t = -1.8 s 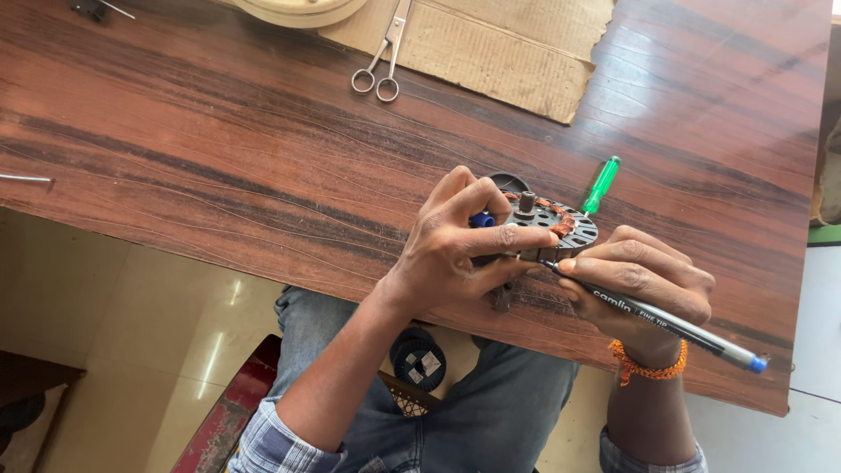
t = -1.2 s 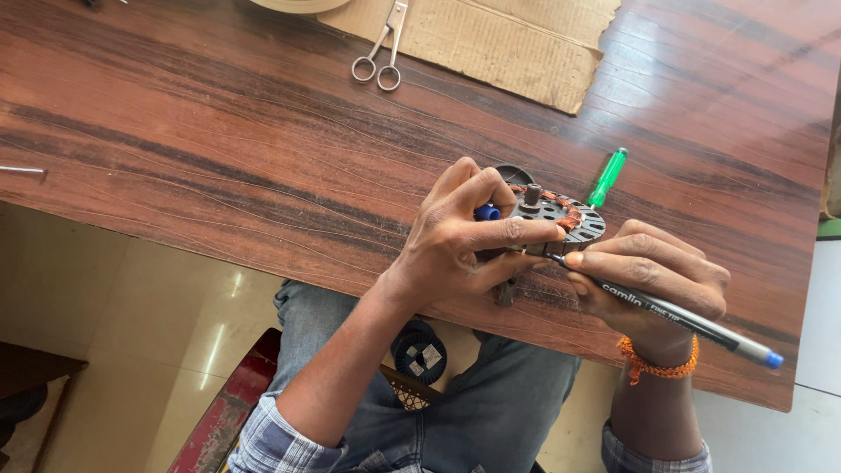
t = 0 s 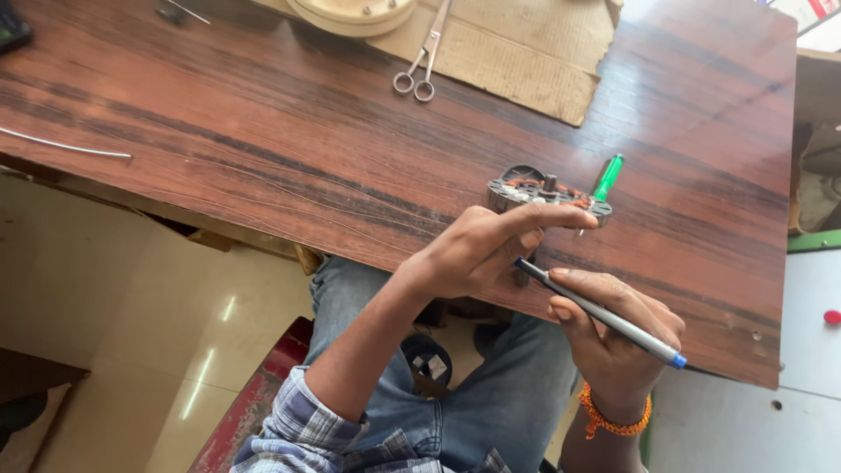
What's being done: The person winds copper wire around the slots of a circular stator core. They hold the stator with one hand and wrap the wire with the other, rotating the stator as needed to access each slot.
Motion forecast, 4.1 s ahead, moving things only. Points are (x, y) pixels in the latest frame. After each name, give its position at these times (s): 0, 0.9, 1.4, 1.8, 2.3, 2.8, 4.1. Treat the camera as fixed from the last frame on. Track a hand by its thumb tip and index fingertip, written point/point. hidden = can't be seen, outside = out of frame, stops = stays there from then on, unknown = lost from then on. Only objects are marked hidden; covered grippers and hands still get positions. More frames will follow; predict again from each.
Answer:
circular stator core with copper windings and shaft: (547, 200) (532, 213) (536, 223) (554, 246) (550, 244) (551, 244) (547, 235)
black and grey marker pen: (602, 314) (535, 261) (413, 140) (405, 153) stops
left hand: (529, 243)/(581, 206) (471, 235)/(510, 188) (400, 150)/(399, 127) (523, 260)/(552, 221) (517, 246)/(543, 224) (531, 254)/(558, 215) (537, 244)/(556, 208)
right hand: (549, 292)/(568, 271) (548, 276)/(557, 264) (527, 255)/(536, 242) (499, 257)/(504, 251) (589, 294)/(585, 296) (548, 311)/(543, 302) (575, 173)/(576, 173)

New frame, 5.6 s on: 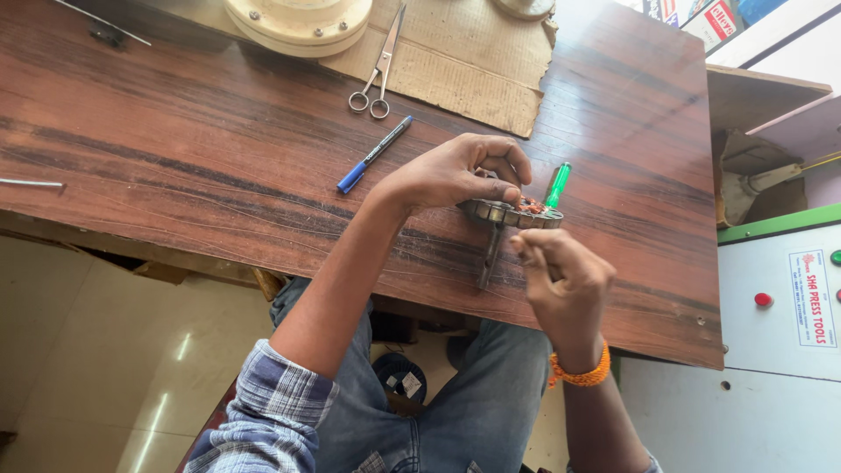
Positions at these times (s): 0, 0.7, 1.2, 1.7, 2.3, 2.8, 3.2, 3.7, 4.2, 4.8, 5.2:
circular stator core with copper windings and shaft: (510, 213) (517, 216) (513, 216) (506, 216) (491, 214) (500, 211) (517, 218) (504, 218) (507, 218) (516, 214) (506, 212)
left hand: (518, 199)/(526, 180) (496, 230)/(510, 199) (505, 240)/(517, 180) (514, 203)/(520, 126) (499, 203)/(516, 157) (496, 201)/(507, 177) (522, 240)/(530, 193) (498, 229)/(517, 198) (503, 232)/(521, 199) (525, 193)/(507, 103) (507, 199)/(521, 153)
right hand: (522, 241)/(520, 237) (582, 258)/(586, 256) (545, 164)/(550, 164) (527, 181)/(537, 176) (515, 222)/(519, 208) (500, 245)/(502, 241) (523, 267)/(525, 264) (565, 243)/(571, 244) (558, 197)/(564, 199) (528, 160)/(533, 156) (530, 222)/(535, 218)

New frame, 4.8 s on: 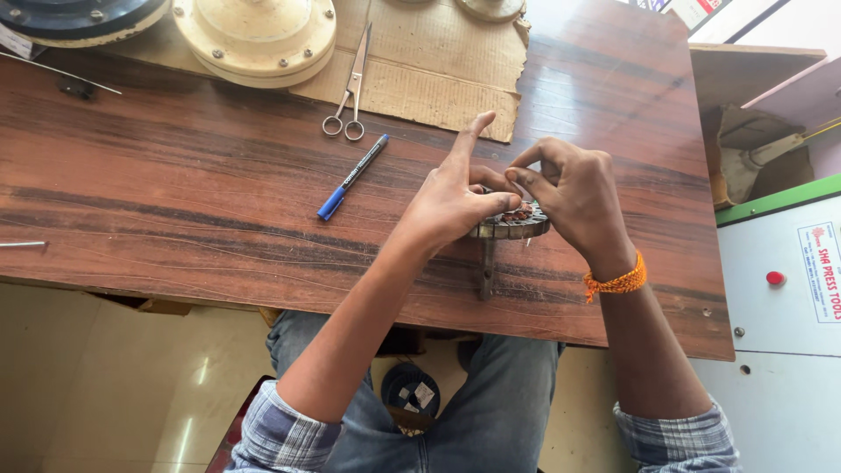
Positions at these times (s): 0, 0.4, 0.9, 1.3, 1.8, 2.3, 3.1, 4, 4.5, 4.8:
left hand: (513, 203)/(488, 114) (496, 210)/(506, 162) (506, 247)/(517, 196) (493, 235)/(500, 207) (507, 245)/(497, 196) (507, 205)/(509, 141) (516, 235)/(518, 202) (519, 249)/(519, 195) (516, 250)/(502, 173) (509, 244)/(505, 153)
right hand: (514, 168)/(518, 164) (521, 232)/(526, 227) (502, 279)/(499, 277) (580, 235)/(589, 238) (525, 168)/(533, 166) (517, 191)/(528, 183) (545, 260)/(545, 257) (516, 159)/(523, 159) (528, 205)/(532, 198) (534, 219)/(537, 213)

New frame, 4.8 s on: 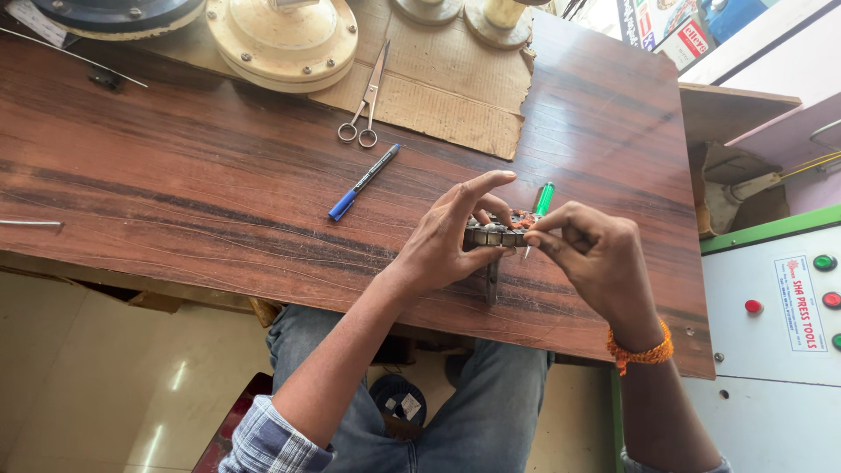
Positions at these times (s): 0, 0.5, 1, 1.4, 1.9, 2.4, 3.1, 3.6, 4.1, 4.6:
circular stator core with copper windings and shaft: (501, 233) (509, 231) (517, 232) (517, 233) (512, 233) (508, 231) (518, 230) (515, 233) (512, 234) (508, 233)
left hand: (507, 257)/(508, 171) (515, 266)/(517, 218) (502, 249)/(515, 215) (504, 246)/(517, 218) (509, 202)/(472, 130) (508, 222)/(522, 186) (511, 243)/(529, 211) (504, 243)/(525, 214) (513, 201)/(487, 130) (510, 220)/(524, 197)
right hand: (532, 234)/(535, 229) (523, 263)/(521, 256) (567, 266)/(567, 265) (560, 218)/(570, 220) (512, 177)/(520, 171) (533, 244)/(540, 234) (566, 261)/(569, 259) (560, 223)/(571, 225) (513, 184)/(522, 180) (529, 248)/(536, 241)

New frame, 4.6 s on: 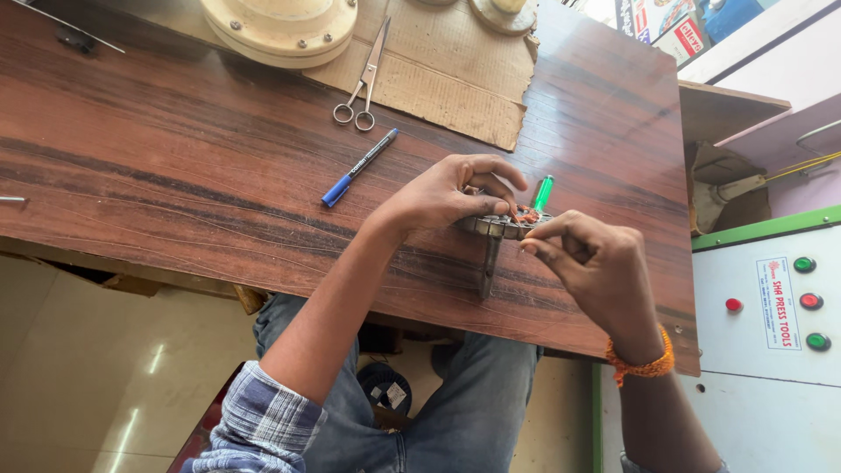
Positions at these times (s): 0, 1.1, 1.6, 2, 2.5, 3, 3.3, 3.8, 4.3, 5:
left hand: (508, 212)/(523, 188) (501, 235)/(521, 208) (519, 191)/(498, 113) (511, 215)/(529, 173) (515, 256)/(535, 204) (505, 240)/(526, 212) (498, 241)/(530, 212) (514, 192)/(489, 124) (511, 214)/(526, 180) (516, 237)/(529, 208)
right hand: (527, 242)/(534, 235) (560, 211)/(570, 209) (515, 172)/(524, 168) (532, 227)/(539, 222) (496, 276)/(496, 269) (556, 236)/(565, 235) (550, 205)/(557, 207) (514, 168)/(527, 165) (535, 235)/(543, 229) (544, 269)/(543, 268)

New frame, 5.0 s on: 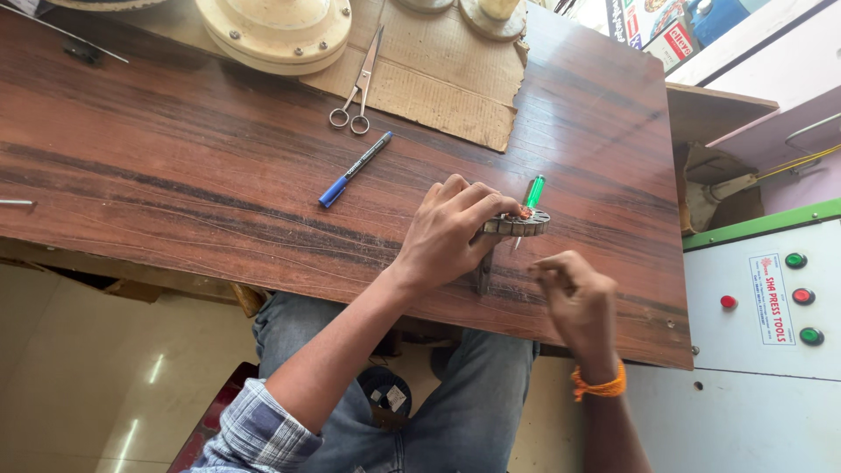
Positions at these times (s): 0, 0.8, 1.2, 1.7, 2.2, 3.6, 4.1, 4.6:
left hand: (509, 236)/(521, 207) (508, 248)/(507, 207) (514, 200)/(505, 140) (509, 209)/(512, 192) (500, 232)/(518, 203) (504, 209)/(521, 173) (505, 227)/(518, 185) (494, 229)/(501, 206)
right hand: (538, 267)/(537, 267) (531, 180)/(540, 179) (513, 179)/(525, 174) (508, 252)/(512, 246) (553, 257)/(556, 253) (522, 224)/(528, 216) (488, 274)/(490, 268) (570, 252)/(576, 250)

